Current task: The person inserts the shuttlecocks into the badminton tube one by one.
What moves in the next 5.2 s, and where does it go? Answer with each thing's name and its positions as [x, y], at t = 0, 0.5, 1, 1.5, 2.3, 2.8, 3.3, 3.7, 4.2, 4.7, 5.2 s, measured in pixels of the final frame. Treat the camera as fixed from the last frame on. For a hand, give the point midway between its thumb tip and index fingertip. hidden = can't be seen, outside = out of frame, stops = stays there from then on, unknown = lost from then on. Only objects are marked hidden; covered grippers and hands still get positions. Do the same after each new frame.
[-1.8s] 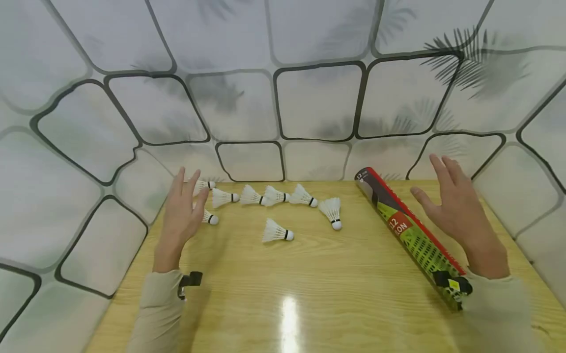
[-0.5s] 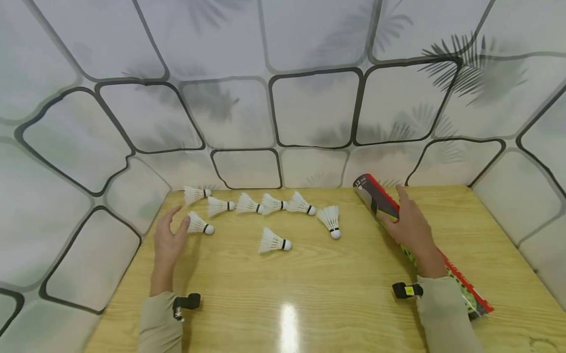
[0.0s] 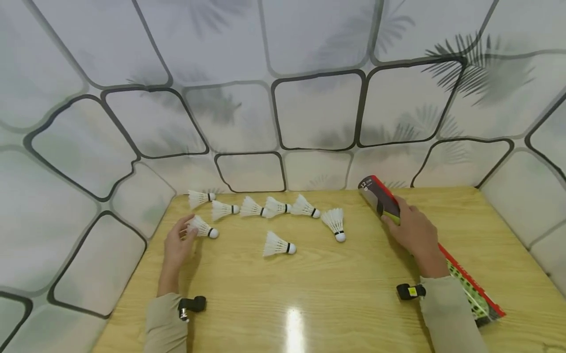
red and black shuttlecock tube: [424, 247] [427, 248] [438, 230] [428, 212] [423, 210] [410, 211] [401, 213] [395, 217] [387, 216] stops
white feather shuttlecock: [203, 228] [205, 232] [201, 225] [198, 218] [212, 211] [225, 202] [240, 186] [255, 180] [275, 173] [299, 174] [311, 176]
left hand: [194, 222] [194, 223] [190, 218] [186, 213] [198, 205] [210, 194] [226, 179] [240, 174] [259, 170] [287, 169] [301, 171]
right hand: [387, 206] [388, 204] [407, 186] [417, 177] [409, 190] [395, 196] [385, 199] [378, 203] [369, 207] [367, 209] [365, 210]

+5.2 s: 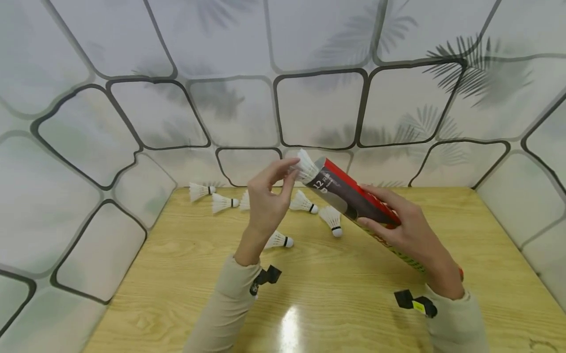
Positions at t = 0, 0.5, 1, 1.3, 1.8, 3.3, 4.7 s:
red and black shuttlecock tube: [381, 215] [379, 216] [381, 216] [381, 217] [386, 214] [395, 216] [399, 214]
white feather shuttlecock: [309, 170] [316, 165] [320, 167] [320, 167] hidden hidden hidden
white feather shuttlecock: [279, 240] [279, 240] [279, 240] [279, 240] [279, 240] [279, 240] [277, 211]
left hand: [299, 166] [312, 172] [316, 179] [316, 180] [300, 185] [269, 218] [269, 202]
right hand: [361, 206] [359, 207] [362, 207] [362, 207] [368, 203] [374, 202] [377, 202]

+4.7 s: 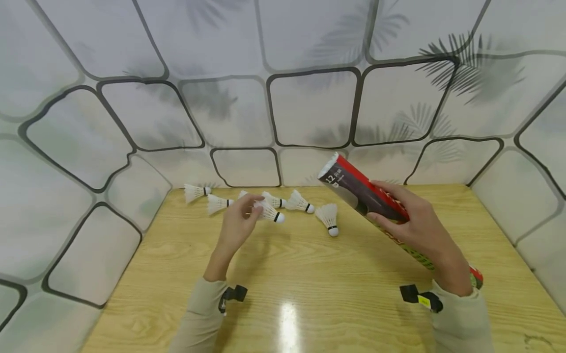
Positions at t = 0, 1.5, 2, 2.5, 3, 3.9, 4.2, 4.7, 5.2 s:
red and black shuttlecock tube: [394, 213] [381, 216] [374, 218] [371, 220] [371, 220] [375, 221] [381, 220] [401, 212] [416, 210]
white feather shuttlecock: [269, 212] [276, 173] [283, 180] [295, 184] [297, 181] [300, 184] hidden hidden hidden
left hand: [264, 203] [264, 175] [275, 181] [290, 187] [297, 190] [301, 189] [299, 189] [311, 196] [327, 203]
right hand: [371, 201] [360, 207] [350, 212] [345, 215] [343, 216] [346, 214] [355, 210] [381, 199] [396, 192]

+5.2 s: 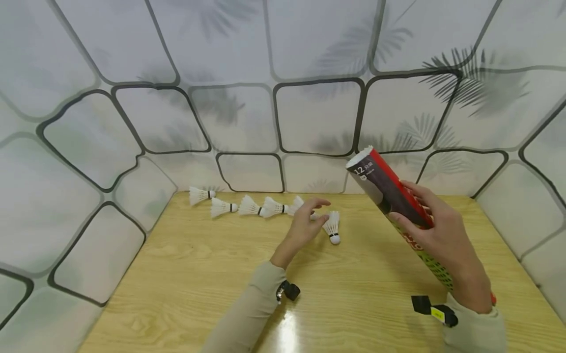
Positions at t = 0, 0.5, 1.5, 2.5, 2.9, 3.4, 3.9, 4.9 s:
red and black shuttlecock tube: [417, 219] [435, 218] [427, 221] [394, 222] [385, 225] [373, 229] stops
white feather shuttlecock: [332, 227] [337, 229] [322, 224] [263, 187] [262, 183] [273, 182] [286, 182] [284, 181]
left hand: [329, 210] [334, 220] [319, 216] [262, 184] [260, 182] [271, 185] [286, 192] [296, 194]
right hand: [397, 200] [418, 196] [408, 199] [375, 208] [360, 213] [346, 219] [341, 221] [342, 221]

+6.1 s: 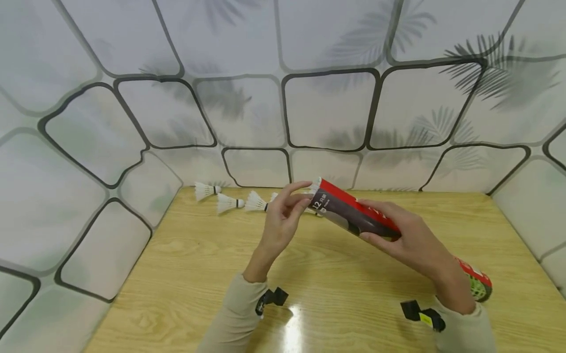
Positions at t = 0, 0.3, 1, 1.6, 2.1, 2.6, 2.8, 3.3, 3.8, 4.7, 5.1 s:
red and black shuttlecock tube: [390, 230] [401, 227] [418, 221] [427, 222] [428, 223] [425, 224] [422, 225] [419, 225] [406, 227] [393, 231] [388, 233]
white feather shuttlecock: [309, 208] [309, 208] [309, 208] [313, 208] [313, 206] [303, 195] [300, 193] [293, 182] [289, 181] [302, 187] [309, 188]
left hand: [310, 193] [304, 191] [305, 197] [309, 202] [306, 201] [293, 190] [289, 189] [280, 182] [276, 181] [288, 186] [301, 192]
right hand: [360, 219] [374, 213] [398, 205] [406, 204] [405, 204] [401, 205] [398, 207] [393, 208] [381, 213] [363, 221] [359, 224]

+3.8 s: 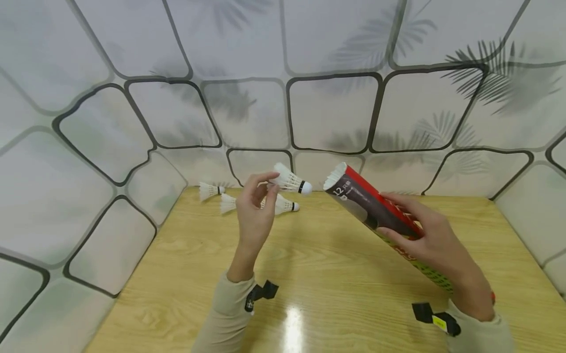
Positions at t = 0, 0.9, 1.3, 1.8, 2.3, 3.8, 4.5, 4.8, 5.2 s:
red and black shuttlecock tube: [406, 228] [393, 232] [388, 234] [390, 234] [390, 233] [400, 233] stops
white feather shuttlecock: [291, 180] [303, 186] [309, 187] [312, 189] [316, 187] hidden hidden hidden hidden
left hand: [278, 181] [291, 187] [303, 192] [309, 196] [312, 196] [283, 190] [281, 201] [283, 206] [282, 206]
right hand: [382, 215] [364, 222] [360, 225] [360, 225] [359, 225] [370, 219] stops

